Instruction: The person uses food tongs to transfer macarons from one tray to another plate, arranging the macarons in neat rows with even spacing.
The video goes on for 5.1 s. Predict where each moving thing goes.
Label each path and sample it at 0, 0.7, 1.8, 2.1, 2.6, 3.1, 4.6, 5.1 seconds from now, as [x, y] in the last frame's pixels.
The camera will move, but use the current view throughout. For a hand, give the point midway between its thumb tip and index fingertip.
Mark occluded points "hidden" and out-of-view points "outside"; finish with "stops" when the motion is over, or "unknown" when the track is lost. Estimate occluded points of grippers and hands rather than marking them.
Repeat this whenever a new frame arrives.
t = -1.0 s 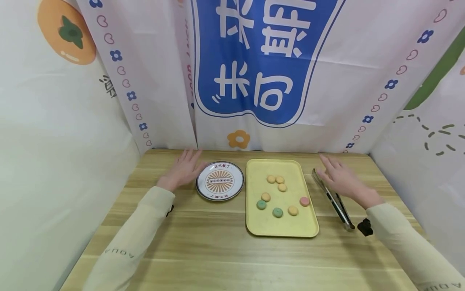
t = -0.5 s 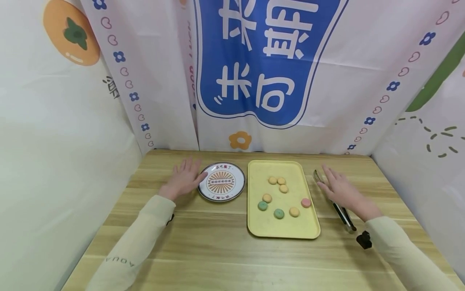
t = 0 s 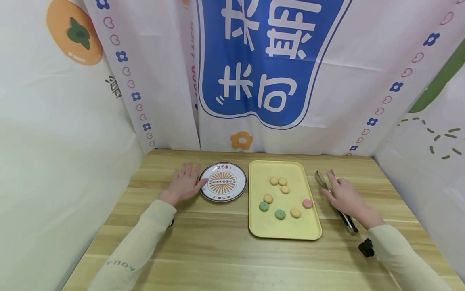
metal food tongs: [338, 204] [336, 201] [339, 197] [341, 194] [340, 196] [338, 198] [333, 208] [331, 209]
left hand: [197, 172] [197, 178] [202, 180] [202, 180] unknown
right hand: [318, 180] [325, 191] [329, 196] [333, 195] [331, 194] [328, 197] [327, 212] [325, 211]

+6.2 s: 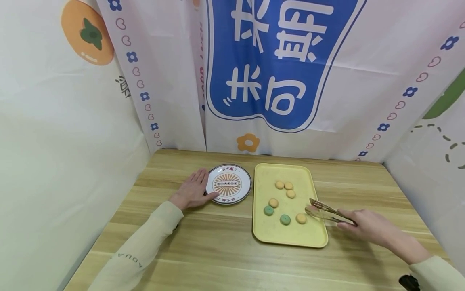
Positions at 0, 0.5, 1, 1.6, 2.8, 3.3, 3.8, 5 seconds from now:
metal food tongs: [335, 215] [333, 214] [331, 212] [313, 203] [273, 190] [265, 185] [258, 180] [242, 179]
pink macaron: [313, 209] [312, 208] [311, 204] [293, 195] [255, 184] [249, 179] [242, 174] [229, 175]
right hand: [329, 218] [327, 217] [329, 219] [311, 210] [269, 195] [260, 188] [255, 187] [238, 185]

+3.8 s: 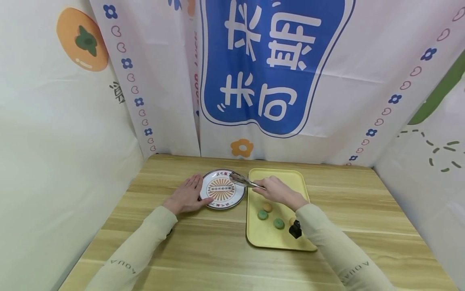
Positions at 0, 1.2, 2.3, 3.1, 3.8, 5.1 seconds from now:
metal food tongs: [251, 184] [236, 183] [242, 178] [252, 182] [263, 189] [286, 207]
pink macaron: [235, 178] [223, 179] stops
right hand: [249, 191] [232, 189] [234, 180] [249, 189] [260, 197] [283, 214]

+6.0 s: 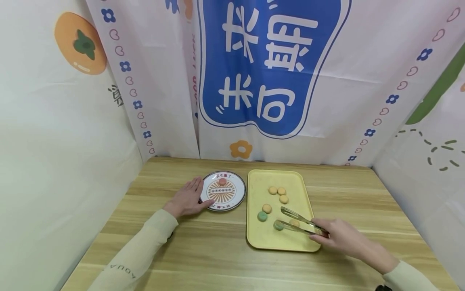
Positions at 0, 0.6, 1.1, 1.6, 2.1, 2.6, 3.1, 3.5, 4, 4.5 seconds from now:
metal food tongs: [305, 225] [313, 228] [315, 229] [315, 230] [313, 229] [307, 225] [294, 219] [287, 213] [280, 206] [269, 199]
yellow macaron: [294, 223] [294, 223] [294, 223] [294, 222] [294, 219] [288, 216] [276, 211] [270, 206] [263, 198] [253, 191]
right hand: [303, 231] [312, 235] [314, 238] [314, 240] [313, 237] [305, 232] [294, 227] [288, 223] [280, 215] [270, 209]

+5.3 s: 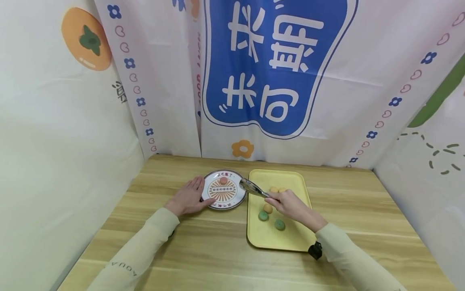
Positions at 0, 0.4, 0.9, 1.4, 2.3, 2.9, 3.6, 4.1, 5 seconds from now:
metal food tongs: [261, 192] [260, 190] [258, 189] [255, 187] [246, 184] [243, 183] [245, 182] [247, 181] [253, 184]
yellow macaron: [246, 186] [245, 183] [244, 182] [241, 180] [233, 180] [230, 180] stops
right hand: [262, 202] [261, 200] [258, 197] [255, 195] [245, 192] [241, 191] [241, 188] [242, 187] [251, 192]

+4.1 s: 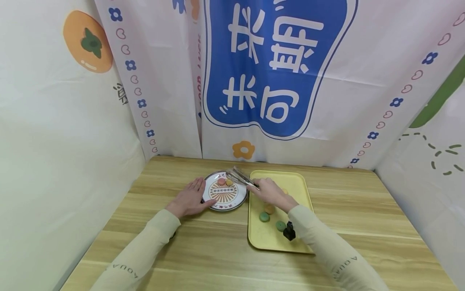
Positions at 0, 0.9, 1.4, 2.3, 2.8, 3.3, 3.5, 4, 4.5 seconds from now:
metal food tongs: [248, 182] [253, 185] [259, 190] [277, 199] [287, 204] [294, 212] [298, 215] [302, 225] [302, 229]
right hand: [243, 188] [252, 193] [257, 196] [278, 205] [290, 210] [298, 218] [302, 222] [306, 231] [306, 236]

